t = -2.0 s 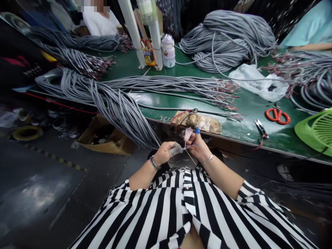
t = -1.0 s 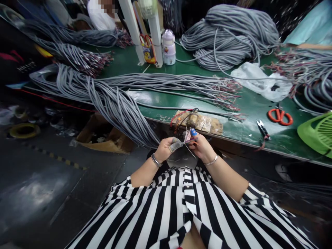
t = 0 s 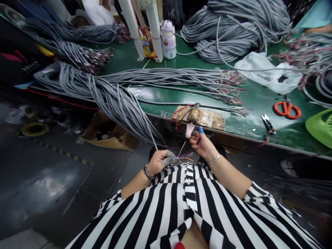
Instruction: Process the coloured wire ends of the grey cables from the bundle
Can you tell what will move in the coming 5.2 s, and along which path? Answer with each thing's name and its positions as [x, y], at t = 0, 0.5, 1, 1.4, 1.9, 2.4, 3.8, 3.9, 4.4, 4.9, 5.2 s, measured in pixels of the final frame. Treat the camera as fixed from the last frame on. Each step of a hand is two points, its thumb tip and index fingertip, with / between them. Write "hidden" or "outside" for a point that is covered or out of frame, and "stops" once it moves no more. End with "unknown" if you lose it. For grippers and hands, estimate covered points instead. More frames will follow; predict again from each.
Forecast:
grey cable with coloured wire ends: [175, 160] [170, 143] [162, 148] [162, 148] hidden hidden hidden hidden hidden hidden hidden
grey cable with coloured wire ends: [171, 104] [171, 104] [170, 93] [179, 101] [166, 150] [151, 150] [159, 146] [160, 146] [162, 147] [160, 147] [157, 145]
left hand: [175, 159]/[174, 161] [171, 138]/[173, 133] [170, 103]/[175, 94] [183, 101]/[181, 98] [197, 157]/[198, 161] [172, 151]/[171, 153] [167, 151]/[168, 155] [167, 152]/[169, 155] [154, 143]/[155, 154] [165, 153]/[167, 156] [163, 151]/[165, 154]
right hand: [200, 125]/[194, 134] [211, 129]/[209, 130] [221, 122]/[218, 121] [220, 123]/[218, 122] [217, 128]/[214, 126] [174, 156]/[175, 148] [175, 151]/[173, 148] [171, 152]/[172, 150] [189, 150]/[191, 154] [168, 150]/[171, 149] [174, 149]/[181, 152]

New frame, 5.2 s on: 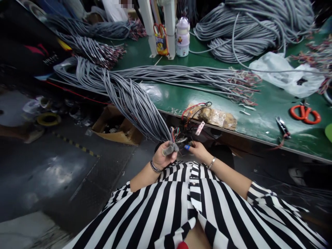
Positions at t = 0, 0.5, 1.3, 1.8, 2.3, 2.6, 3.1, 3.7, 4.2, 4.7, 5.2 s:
grey cable with coloured wire ends: [171, 139] [165, 145] [166, 142] [167, 144] [171, 140] [173, 140] [173, 142] [168, 138] [167, 143] stops
left hand: [174, 146]/[175, 149] [191, 150]/[185, 148] [186, 145]/[182, 147] [189, 147]/[183, 148] [184, 145]/[180, 144] [178, 147]/[176, 148] [177, 155]/[177, 155] [180, 152]/[179, 151] [185, 160]/[186, 160] [183, 159]/[185, 159] [182, 158]/[183, 160]
right hand: [183, 146]/[189, 149] [189, 145]/[194, 143] [190, 145]/[192, 143] [190, 145]/[190, 144] [186, 158]/[180, 160] [182, 165]/[176, 164] [185, 155]/[181, 155] [208, 145]/[208, 149] [205, 153]/[202, 152] [203, 157]/[204, 158] [204, 157]/[205, 159]

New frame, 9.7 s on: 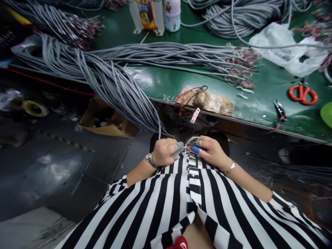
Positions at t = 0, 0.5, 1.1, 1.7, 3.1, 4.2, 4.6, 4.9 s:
grey cable with coloured wire ends: [160, 136] [160, 136] [165, 134] [165, 138] [169, 137] [179, 134] [178, 135] [182, 137]
left hand: [181, 151]/[182, 148] [183, 149]/[183, 146] [192, 143]/[187, 143] [192, 146]/[187, 145] [193, 144]/[187, 147] [186, 128]/[183, 129] [190, 131]/[186, 129] [191, 136]/[188, 133]
right hand: [193, 148]/[194, 150] [194, 142]/[196, 148] [194, 144]/[197, 149] [194, 147]/[197, 151] [192, 150]/[198, 152] [197, 145]/[195, 138] [192, 141]/[190, 133] [192, 140]/[191, 138]

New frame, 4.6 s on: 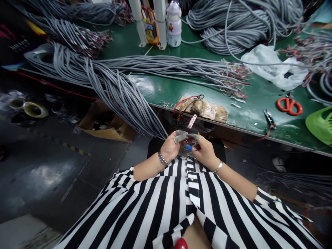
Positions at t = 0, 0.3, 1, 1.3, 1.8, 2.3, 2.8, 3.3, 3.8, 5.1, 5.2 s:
grey cable with coloured wire ends: [176, 139] [180, 141] [164, 140] [161, 139] [162, 141] [161, 129] [165, 138] [169, 141] [168, 129] stops
left hand: [187, 135]/[184, 134] [188, 140]/[185, 137] [187, 141]/[183, 144] [184, 138]/[180, 141] [185, 141]/[181, 143] [171, 133]/[173, 135] [170, 148]/[173, 150] [177, 162]/[178, 161] [181, 139]/[181, 137] [189, 132]/[186, 133] [189, 132]/[186, 134]
right hand: [189, 145]/[188, 137] [189, 144]/[188, 142] [191, 143]/[190, 134] [190, 143]/[192, 140] [188, 140]/[188, 141] [180, 161]/[177, 161] [179, 150]/[173, 142] [198, 142]/[196, 143] [204, 128]/[199, 134] [197, 115]/[195, 125] [197, 115]/[195, 125]

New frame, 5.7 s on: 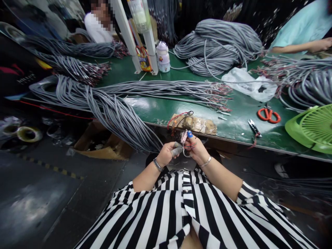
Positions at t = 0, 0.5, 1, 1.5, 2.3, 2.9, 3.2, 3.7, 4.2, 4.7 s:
grey cable with coloured wire ends: [164, 145] [165, 154] [159, 154] [160, 148] [163, 143] [159, 155] [159, 152] [161, 153] [164, 155] [158, 153]
left hand: [183, 149]/[180, 151] [181, 169]/[179, 169] [180, 168]/[178, 166] [173, 157]/[173, 156] [183, 146]/[181, 148] [175, 167]/[174, 166] [176, 163]/[176, 161] [178, 165]/[177, 163] [177, 171]/[177, 171] [174, 164]/[174, 164]
right hand: [188, 131]/[188, 140] [193, 130]/[188, 140] [177, 166]/[183, 165] [194, 132]/[190, 142] [188, 128]/[185, 139] [193, 132]/[186, 142] [187, 140]/[186, 150] [182, 151]/[183, 152] [179, 157]/[177, 159] [190, 167]/[185, 166]

